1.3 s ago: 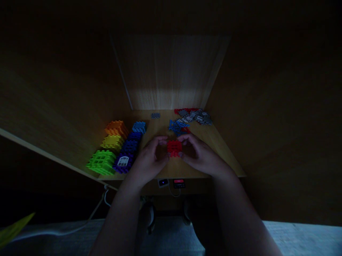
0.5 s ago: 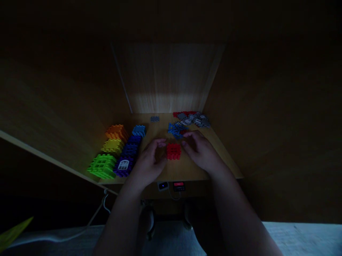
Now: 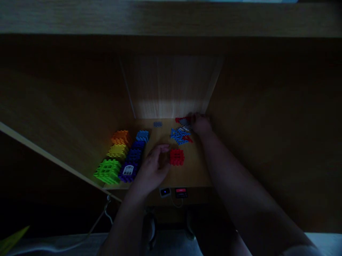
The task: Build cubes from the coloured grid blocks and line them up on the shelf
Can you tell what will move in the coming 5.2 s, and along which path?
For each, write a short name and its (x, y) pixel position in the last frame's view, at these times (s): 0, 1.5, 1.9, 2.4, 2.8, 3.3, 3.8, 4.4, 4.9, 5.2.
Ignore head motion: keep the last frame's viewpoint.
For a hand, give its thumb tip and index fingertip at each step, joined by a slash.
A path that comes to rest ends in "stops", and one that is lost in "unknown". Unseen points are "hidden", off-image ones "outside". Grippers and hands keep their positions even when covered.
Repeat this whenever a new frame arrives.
red grid tile: hidden (176, 121) (176, 121) (176, 120) (182, 114) (185, 115) (185, 143) (170, 150) (171, 150) (172, 153)
red grid tile: hidden hidden (182, 118) (182, 116) (188, 112) (192, 108) (192, 134) (199, 144) (203, 147) (208, 148)
left hand: (167, 160)/(169, 148) (168, 160)/(170, 149) (167, 160)/(170, 149) (167, 159)/(169, 149) (167, 158)/(169, 148) (168, 154)/(167, 147) (175, 163)/(180, 152) (171, 160)/(169, 146) (170, 159)/(169, 146) (170, 160)/(171, 148)
right hand: (190, 117)/(192, 116) (180, 127)/(179, 124) (180, 126)/(181, 124) (183, 120)/(183, 119) (188, 115)/(188, 116) (191, 114)/(192, 115) (191, 143)/(192, 143) (201, 144)/(200, 147) (197, 145)/(197, 146) (178, 161)/(180, 150)

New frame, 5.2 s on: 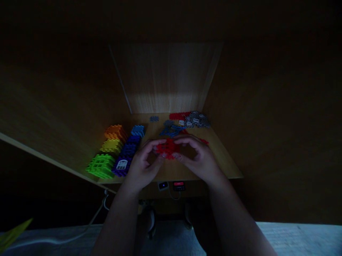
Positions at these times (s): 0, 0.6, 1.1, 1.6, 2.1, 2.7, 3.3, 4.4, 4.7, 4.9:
red grid tile: (167, 147) (174, 144) (172, 147) (173, 147) (172, 147) (173, 148) (173, 147) hidden hidden hidden
red grid tile: (204, 142) (204, 142) (204, 142) (204, 142) (204, 142) (204, 142) (201, 144) (173, 147) stops
left hand: (165, 154)/(166, 143) (167, 155)/(164, 139) (171, 157)/(167, 140) (171, 156)/(167, 141) (170, 157)/(167, 140) (166, 158)/(167, 141) stops
right hand: (173, 155)/(175, 145) (179, 150)/(182, 142) (178, 153)/(179, 144) (178, 155)/(179, 144) (178, 156)/(178, 145) (181, 153)/(181, 142) (200, 147)/(199, 144) (177, 154)/(177, 141) stops

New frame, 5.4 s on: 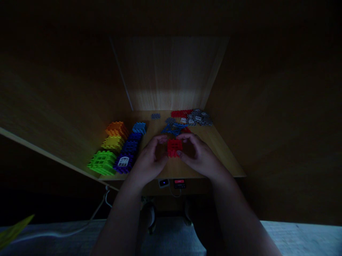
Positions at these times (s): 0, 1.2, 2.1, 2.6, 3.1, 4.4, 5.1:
red grid tile: hidden hidden hidden hidden hidden (185, 119) (195, 116)
red grid tile: hidden hidden hidden hidden hidden (188, 109) (203, 104)
red grid tile: hidden hidden hidden hidden hidden (187, 98) (208, 89)
red grid tile: hidden (176, 113) (177, 112) (177, 113) (176, 113) (190, 88) (219, 72)
left hand: (167, 154)/(168, 138) (166, 152)/(167, 138) (166, 152)/(168, 139) (167, 153)/(167, 139) (165, 153)/(167, 138) (166, 152)/(167, 139) (162, 147)/(164, 139)
right hand: (179, 152)/(178, 139) (188, 122)/(186, 120) (178, 115)/(179, 109) (176, 116)/(177, 112) (178, 118)/(178, 113) (189, 93)/(188, 94) (215, 82)/(214, 79)

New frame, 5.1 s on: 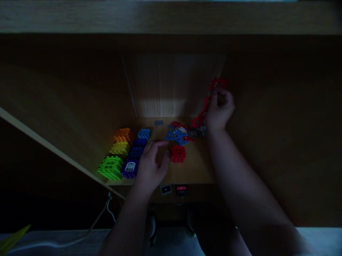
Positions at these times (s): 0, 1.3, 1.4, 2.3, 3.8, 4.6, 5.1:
red grid tile: (197, 123) (201, 178) (199, 177) (189, 170) (172, 166) (181, 147) (179, 149)
red grid tile: (204, 112) (212, 167) (211, 166) (203, 163) (211, 148) stops
red grid tile: (209, 100) (223, 150) (223, 150) hidden (222, 155) stops
red grid tile: (218, 85) (230, 123) (232, 128) (207, 145) stops
left hand: (166, 152)/(168, 145) (209, 176)/(210, 173) (206, 174)/(209, 174) (200, 164)/(199, 171) (175, 177)/(172, 176) (176, 159)/(168, 154) (177, 160)/(170, 144)

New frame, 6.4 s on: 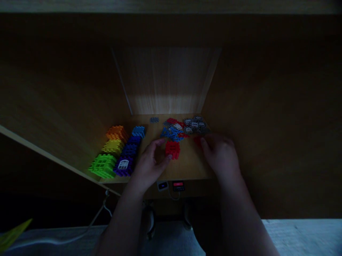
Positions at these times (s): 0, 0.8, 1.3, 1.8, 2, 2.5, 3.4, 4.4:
red grid tile: (203, 144) (186, 141) (167, 148) (165, 147) (167, 146) (174, 145) stops
left hand: (169, 155)/(165, 142) (162, 148)/(160, 141) (161, 152)/(160, 145) (161, 152)/(154, 151) (162, 153)/(157, 150) (173, 157)/(165, 141) (171, 155)/(166, 140) (171, 155)/(167, 140)
right hand: (202, 139)/(203, 139) (185, 152)/(188, 138) (176, 158)/(173, 153) (171, 160)/(172, 145) (172, 157)/(174, 149) (179, 151)/(182, 144) (177, 153)/(180, 145) (177, 154)/(179, 144)

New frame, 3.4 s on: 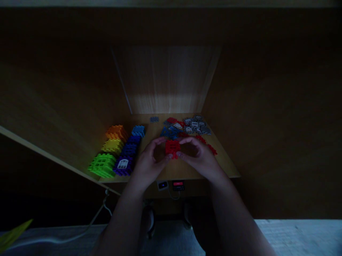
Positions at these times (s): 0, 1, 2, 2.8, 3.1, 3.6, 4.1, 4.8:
red grid tile: (212, 150) (212, 150) (212, 150) (212, 150) (212, 150) (212, 150) (210, 150) (175, 148)
left hand: (171, 155)/(166, 139) (170, 154)/(167, 140) (171, 154)/(166, 140) (167, 154)/(165, 140) (165, 154)/(164, 140) (168, 153)/(165, 140) (165, 155)/(164, 140) (164, 150)/(164, 143)
right hand: (177, 153)/(180, 145) (177, 153)/(179, 143) (177, 153)/(178, 143) (202, 139)/(200, 136) (186, 149)/(185, 142) (181, 152)/(180, 144) (205, 149)/(212, 142) (176, 158)/(175, 143)

